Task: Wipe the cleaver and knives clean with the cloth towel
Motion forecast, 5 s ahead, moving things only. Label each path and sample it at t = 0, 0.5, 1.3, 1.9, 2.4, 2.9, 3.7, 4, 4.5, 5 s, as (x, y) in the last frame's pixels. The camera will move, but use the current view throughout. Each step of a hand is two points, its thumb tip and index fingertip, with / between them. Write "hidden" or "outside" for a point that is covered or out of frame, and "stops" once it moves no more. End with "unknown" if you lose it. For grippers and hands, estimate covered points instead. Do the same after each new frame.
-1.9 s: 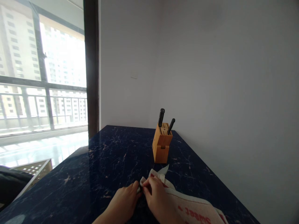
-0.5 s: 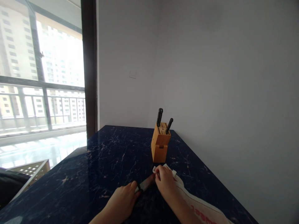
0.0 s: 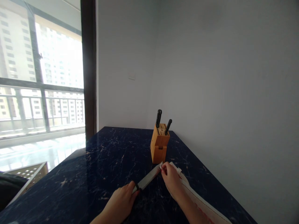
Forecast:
white cloth towel with red lettering: (196, 201) (183, 203) (185, 205) (199, 203) (185, 205) (187, 206) (194, 201) (184, 203) (183, 203) (198, 202)
right hand: (165, 170)/(161, 169) (145, 186)/(139, 187) (147, 189)/(142, 188) (167, 168)/(164, 168) (146, 188)/(141, 187) (148, 190)/(144, 188) (160, 180)/(155, 177) (146, 190)/(141, 189) (146, 191)/(141, 189) (163, 170)/(159, 170)

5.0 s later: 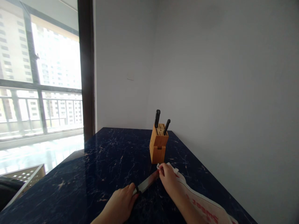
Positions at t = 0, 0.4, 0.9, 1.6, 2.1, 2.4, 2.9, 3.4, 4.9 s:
large kitchen knife with black and silver handle: (144, 185) (143, 186) (143, 184) (145, 184) (136, 167) (137, 170) (144, 178) stops
white cloth towel with red lettering: (197, 202) (192, 199) (183, 202) (197, 197) (200, 198) (200, 200) (185, 200) (184, 200) (197, 201)
left hand: (137, 192)/(136, 195) (137, 192)/(136, 195) (136, 193)/(137, 195) (136, 191)/(135, 193) (128, 177)/(129, 178) (128, 181)/(129, 179) (135, 188)/(137, 189) (137, 191)/(139, 191) (137, 189)/(138, 187)
right hand: (162, 171)/(159, 170) (156, 180)/(152, 180) (145, 190)/(140, 189) (167, 169)/(164, 170) (169, 164)/(167, 165) (165, 165)/(164, 163) (145, 180)/(142, 180) (145, 181)/(140, 180) (163, 167)/(159, 166)

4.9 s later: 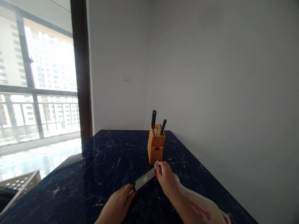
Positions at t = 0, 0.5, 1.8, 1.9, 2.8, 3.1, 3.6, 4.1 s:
white cloth towel with red lettering: (193, 200) (194, 200) (178, 202) (178, 202) (178, 202) (189, 202) (190, 200) (185, 201)
right hand: (160, 168)/(156, 167) (159, 171)/(155, 168) (140, 188)/(135, 187) (141, 190)/(137, 189) (142, 190)/(137, 188) (154, 173)/(150, 172) (155, 175)/(153, 174) (148, 182)/(144, 181)

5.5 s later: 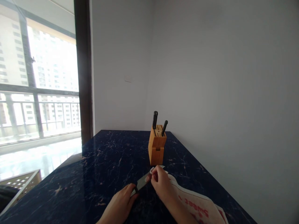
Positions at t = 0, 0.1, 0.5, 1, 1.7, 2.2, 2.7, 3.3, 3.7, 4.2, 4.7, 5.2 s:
large kitchen knife with black and silver handle: (143, 182) (141, 183) (143, 181) (127, 163) (120, 173) (123, 176) (127, 178) (128, 182) stops
white cloth towel with red lettering: (191, 202) (188, 201) (196, 202) (194, 198) (189, 198) (192, 199) (188, 198) (181, 198) (181, 198) (181, 198) (184, 198) (189, 199)
left hand: (135, 192)/(138, 190) (135, 193)/(138, 192) (136, 192)/(138, 190) (129, 173)/(130, 180) unknown
right hand: (155, 177)/(152, 176) (151, 182)/(148, 181) (162, 169)/(160, 169) (159, 173)/(156, 172) (139, 184)/(139, 186) (157, 182)/(153, 173) (153, 175)/(149, 173) (142, 184)/(141, 182) (144, 180)/(142, 181) (145, 181)/(142, 178) (148, 179)/(144, 176) (153, 177)/(149, 175)

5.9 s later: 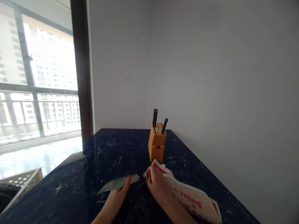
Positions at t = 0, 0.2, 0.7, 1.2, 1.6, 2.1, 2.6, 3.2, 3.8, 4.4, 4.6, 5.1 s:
large kitchen knife with black and silver handle: (129, 180) (124, 178) (125, 178) (131, 166) (125, 172) (125, 173) (127, 177) (129, 178) (127, 176) (127, 176) (124, 175) (113, 167)
left hand: (131, 177)/(130, 188) (127, 173)/(122, 187) (127, 172)/(121, 189) (129, 171)/(131, 167) (123, 169)/(126, 164) (124, 171)/(126, 166) (131, 175)/(132, 172) (129, 175)/(131, 171) (128, 174)/(131, 170) (127, 174)/(130, 170) (124, 172)/(126, 169) (112, 166)/(113, 166)
right hand: (153, 178)/(147, 175) (157, 172)/(152, 168) (142, 185)/(141, 181) (147, 175)/(142, 171) (149, 173)/(145, 165) (157, 173)/(153, 174) (147, 182)/(140, 179) (149, 185)/(143, 184) (147, 180)/(144, 180) (150, 177)/(146, 177) (151, 178)/(148, 177) (152, 176)/(150, 177)

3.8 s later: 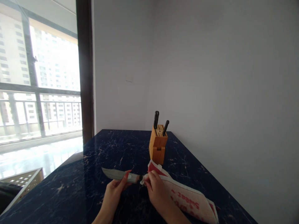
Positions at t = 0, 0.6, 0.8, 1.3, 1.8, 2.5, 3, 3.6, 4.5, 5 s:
large kitchen knife with black and silver handle: (128, 177) (128, 177) (125, 176) (115, 168) (126, 175) (194, 130) (176, 119) (167, 131) stops
white cloth towel with red lettering: (183, 196) (185, 197) (184, 195) (184, 194) (170, 190) (161, 185) (161, 182) (161, 182) (155, 183) (164, 188)
left hand: (130, 175)/(132, 171) (128, 175)/(131, 172) (126, 173)/(128, 170) (114, 167)/(115, 167) (124, 173)/(126, 170) (125, 172)/(134, 185) (129, 173)/(135, 186) (128, 174)/(134, 185) (136, 180)/(140, 186) (131, 189)/(137, 182)
right hand: (149, 181)/(145, 182) (151, 179)/(147, 178) (153, 180)/(149, 179) (153, 178)/(151, 179) (145, 182)/(143, 172) (203, 125)/(204, 132) (177, 111)/(181, 115) (174, 139)/(172, 135) (166, 173)/(163, 172) (190, 184)/(191, 182)

